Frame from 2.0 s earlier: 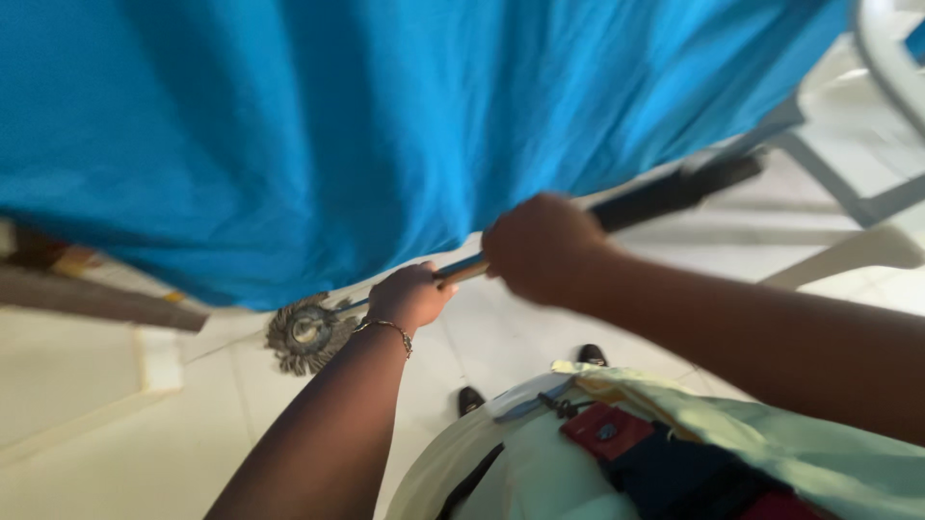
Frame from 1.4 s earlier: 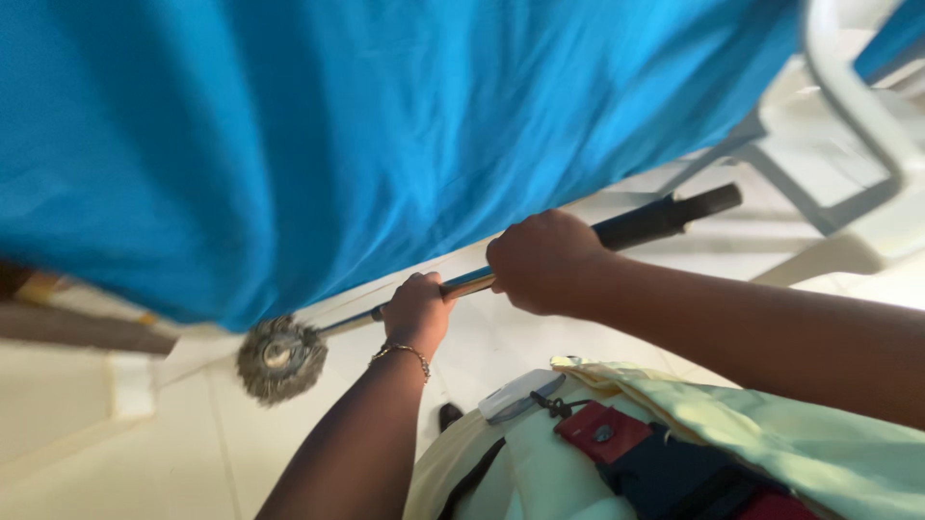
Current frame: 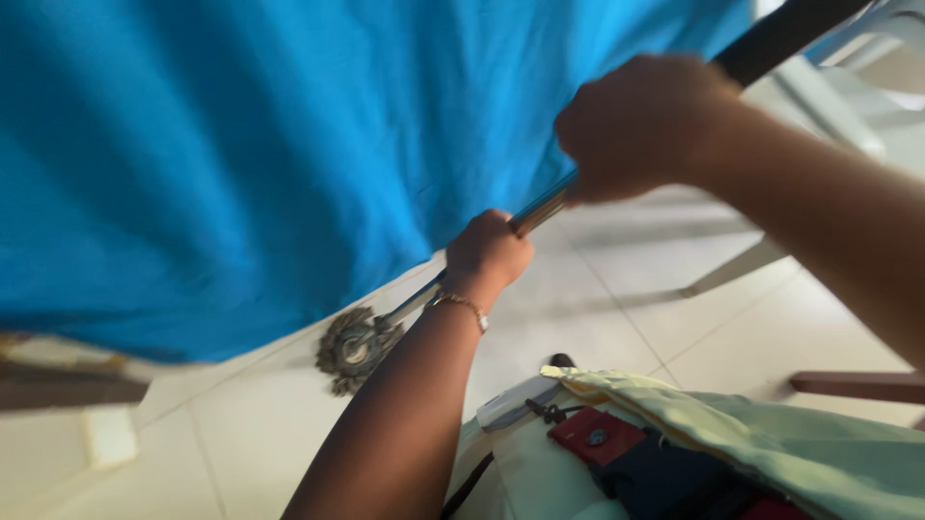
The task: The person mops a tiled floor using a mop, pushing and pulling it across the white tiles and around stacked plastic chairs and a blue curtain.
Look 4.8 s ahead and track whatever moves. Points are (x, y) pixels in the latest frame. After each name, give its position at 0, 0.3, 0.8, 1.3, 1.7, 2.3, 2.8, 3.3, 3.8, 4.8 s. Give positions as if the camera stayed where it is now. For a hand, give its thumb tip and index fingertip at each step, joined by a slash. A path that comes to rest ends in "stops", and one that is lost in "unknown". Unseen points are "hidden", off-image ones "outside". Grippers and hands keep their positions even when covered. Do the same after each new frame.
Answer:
string mop with metal handle: (538, 211) (426, 290) (417, 313) (560, 230) (817, 148) (841, 137) (551, 222) (397, 308) (461, 274) outside
left hand: (520, 233)/(514, 236) (414, 299)/(415, 306) (407, 322)/(402, 331) (537, 243)/(532, 252) (798, 171)/(768, 177) (801, 154)/(782, 166) (537, 236)/(533, 245) (403, 322)/(389, 320) (447, 293)/(437, 294) outside
right hand: (577, 208)/(606, 171) (447, 303)/(466, 278) (440, 319)/(456, 298) (594, 237)/(614, 216) (903, 142)/outside outside (590, 228)/(625, 201) (432, 310)/(435, 294) (493, 275)/(513, 251) outside

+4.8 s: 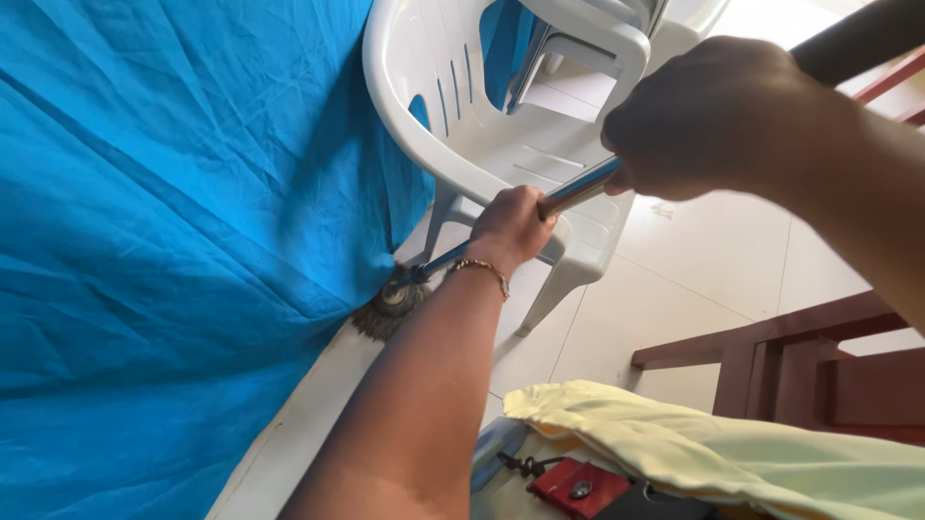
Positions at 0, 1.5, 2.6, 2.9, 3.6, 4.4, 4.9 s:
string mop with metal handle: (572, 192) outside (408, 282) (335, 315) outside (446, 315) (370, 411)
left hand: (552, 214)/(549, 214) outside (407, 304)/(409, 309) (340, 329)/(349, 328) outside (445, 341)/(441, 345) (371, 427)/(371, 430)
right hand: (622, 189)/(646, 169) outside/(238, 515) (423, 293)/(480, 229) (344, 343)/(382, 259) outside/(309, 507) (501, 309)/(506, 268) (412, 419)/(409, 382)

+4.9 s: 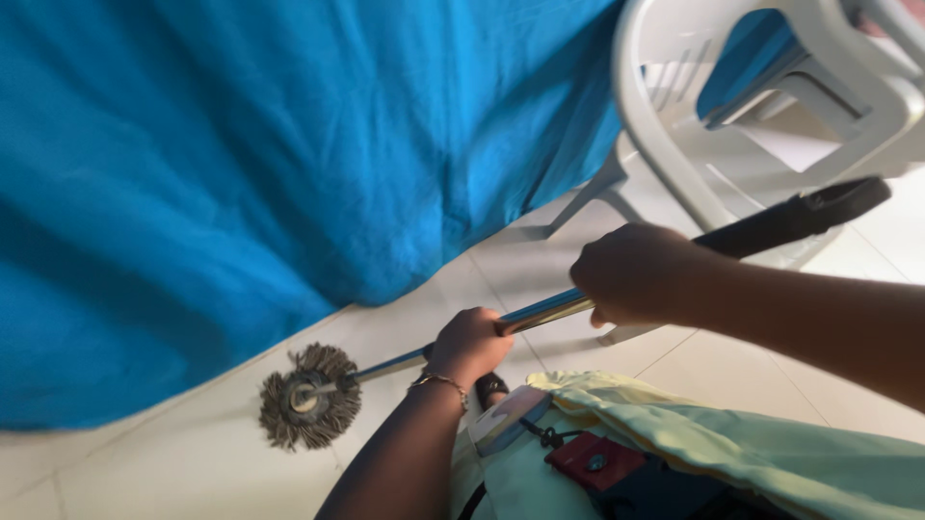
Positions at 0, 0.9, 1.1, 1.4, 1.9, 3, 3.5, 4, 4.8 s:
string mop with metal handle: (535, 313) (430, 375) (490, 338) (582, 292) (555, 339) (555, 348) (530, 350) (357, 494) (401, 348)
left hand: (509, 333)/(502, 337) (423, 384)/(402, 382) (480, 356)/(457, 358) (570, 322)/(559, 316) (535, 353)/(527, 359) (544, 369)/(527, 368) (515, 370)/(502, 369) (353, 496)/(351, 504) (411, 376)/(403, 379)
right hand: (602, 329)/(610, 299) (478, 398)/(484, 378) (543, 357)/(551, 322) (656, 301)/(670, 265) (642, 329)/(640, 319) (633, 363)/(646, 324) (605, 334)/(607, 318) (412, 487)/(417, 483) (458, 294)/(459, 277)

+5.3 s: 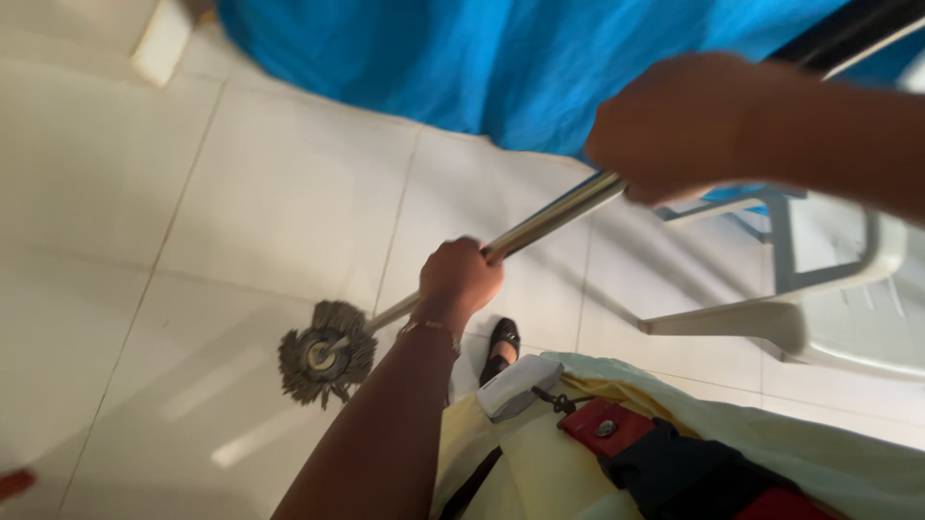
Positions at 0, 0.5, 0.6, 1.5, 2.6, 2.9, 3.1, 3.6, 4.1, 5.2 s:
string mop with metal handle: (529, 231) (404, 390) (431, 382) (844, 277) (735, 302) (844, 340) outside outside (812, 294) outside
left hand: (499, 255)/(482, 264) (387, 408)/(377, 411) (408, 403)/(400, 407) (750, 284)/(731, 285) (655, 296)/(644, 294) (747, 315)/(733, 320) (882, 332)/(858, 332) outside (735, 285)/(707, 283) (902, 291)/(885, 290)
right hand: (648, 180)/(656, 177) (482, 364)/(485, 362) (513, 360)/(515, 356) outside (858, 356)/(877, 351) outside outside outside outside outside

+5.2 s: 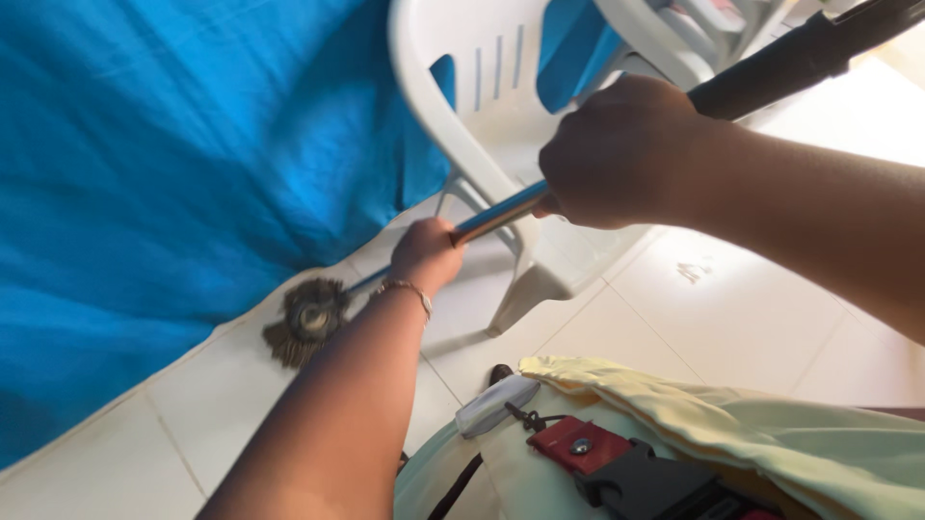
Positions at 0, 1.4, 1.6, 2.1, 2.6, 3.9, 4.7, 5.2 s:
string mop with metal handle: (494, 217) (269, 452) (301, 426) (528, 265) (583, 234) (359, 390) (565, 243) (601, 233)
left hand: (462, 241)/(460, 244) (263, 462)/(267, 469) (290, 445)/(293, 452) (490, 285)/(484, 290) (537, 242)/(535, 248) (344, 405)/(343, 410) (525, 257)/(528, 257) (555, 256)/(558, 253)
right hand: (548, 218)/(600, 198) (276, 472)/(309, 442) (314, 438)/(348, 404) (599, 267)/(649, 254) (643, 250)/(702, 250) (369, 405)/(415, 366) (617, 243)/(648, 246) (661, 224)/(708, 232)

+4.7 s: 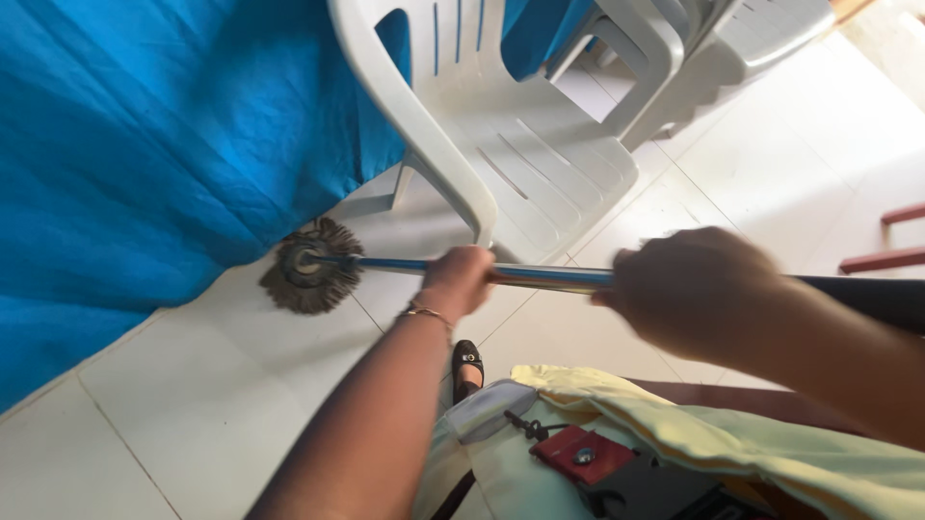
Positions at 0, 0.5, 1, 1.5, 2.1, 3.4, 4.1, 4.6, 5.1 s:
string mop with metal handle: (532, 276) (574, 262) (495, 248) (535, 267) (565, 276) (537, 278) (543, 267) (516, 251) (536, 228)
left hand: (486, 279)/(490, 277) (520, 276)/(524, 271) (449, 254)/(454, 252) (488, 277)/(493, 276) (503, 284)/(505, 283) (486, 286)/(489, 279) (493, 278)/(494, 279) (470, 264)/(467, 264) (489, 242)/(488, 246)
right hand: (596, 304)/(633, 302) (650, 279)/(705, 285) (532, 261)/(576, 268) (587, 286)/(645, 294) (630, 294)/(675, 302) (579, 296)/(627, 307) (592, 282)/(642, 290) (559, 266)/(600, 265) (583, 238)/(627, 243)

